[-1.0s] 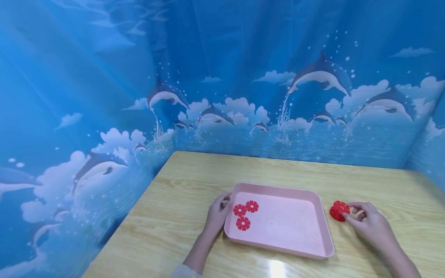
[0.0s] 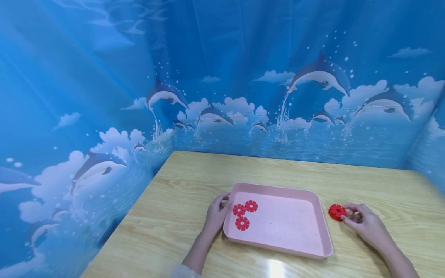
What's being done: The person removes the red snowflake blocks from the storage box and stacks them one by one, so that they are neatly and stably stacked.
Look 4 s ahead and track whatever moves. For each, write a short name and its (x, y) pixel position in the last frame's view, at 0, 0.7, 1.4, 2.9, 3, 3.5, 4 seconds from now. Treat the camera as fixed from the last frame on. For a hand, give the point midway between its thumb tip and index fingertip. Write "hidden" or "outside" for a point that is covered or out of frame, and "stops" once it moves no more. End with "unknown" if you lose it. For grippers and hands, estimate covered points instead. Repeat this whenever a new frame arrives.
right hand: (343, 212) (343, 212) (343, 212) (327, 201) (316, 202) (263, 210) (244, 222)

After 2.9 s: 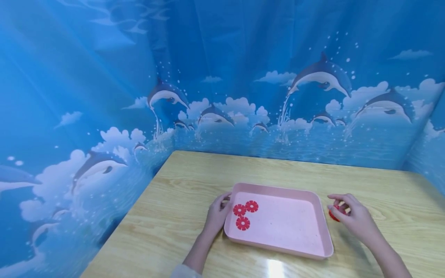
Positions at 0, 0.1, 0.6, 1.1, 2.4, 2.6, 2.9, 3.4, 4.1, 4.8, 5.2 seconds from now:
red snowflake block: (243, 223) (243, 223) (243, 223) (243, 223) (246, 223) (251, 219) (264, 214) (291, 208) (321, 203) (340, 203) (341, 206)
right hand: (328, 202) (317, 203) (264, 211) (245, 222) (249, 223) (254, 221) (268, 217) (295, 211) (326, 206) (345, 206) (345, 210)

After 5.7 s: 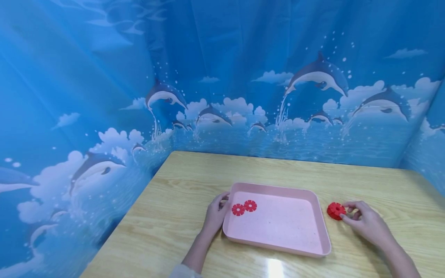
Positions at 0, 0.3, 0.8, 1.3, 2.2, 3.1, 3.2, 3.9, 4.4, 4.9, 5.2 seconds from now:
right hand: (342, 211) (342, 212) (341, 211) (341, 212) (340, 211) (323, 198) (314, 199) (259, 205) (251, 208) stops

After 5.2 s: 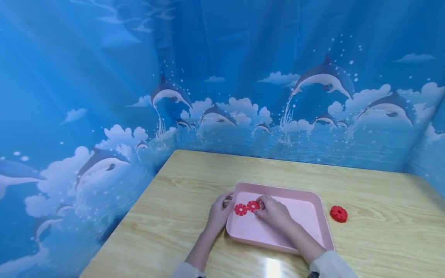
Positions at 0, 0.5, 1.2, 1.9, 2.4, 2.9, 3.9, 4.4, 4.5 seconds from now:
red snowflake block: (253, 206) (255, 206) (278, 204) (306, 200) (326, 197) (340, 201) (341, 211) stops
right hand: (255, 208) (257, 208) (282, 207) (309, 202) (330, 199) (343, 203) (346, 213) stops

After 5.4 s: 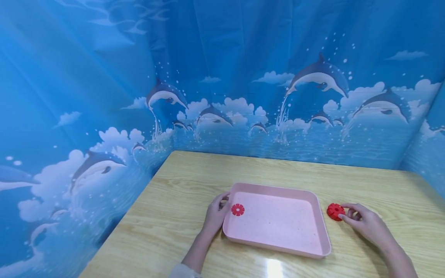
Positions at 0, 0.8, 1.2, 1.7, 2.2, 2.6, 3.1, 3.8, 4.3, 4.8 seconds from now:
red snowflake block: (238, 209) (238, 209) (238, 209) (238, 209) (238, 209) (238, 209) (238, 209) (238, 211) (240, 212) (253, 208)
right hand: (341, 212) (341, 211) (340, 211) (341, 202) (307, 196) (266, 201) (242, 211) (241, 212) (243, 214) (256, 210)

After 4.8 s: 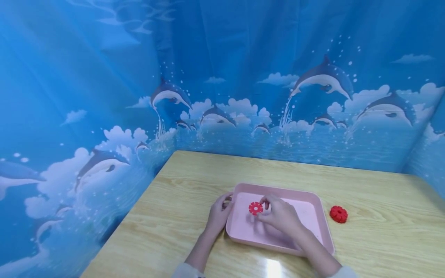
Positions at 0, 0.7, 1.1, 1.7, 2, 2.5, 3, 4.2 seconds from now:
red snowflake block: (256, 208) (289, 203) (305, 202) (331, 200) (339, 201) (341, 207) (341, 211) (340, 211)
right hand: (259, 211) (295, 206) (311, 205) (336, 202) (343, 203) (346, 209) stops

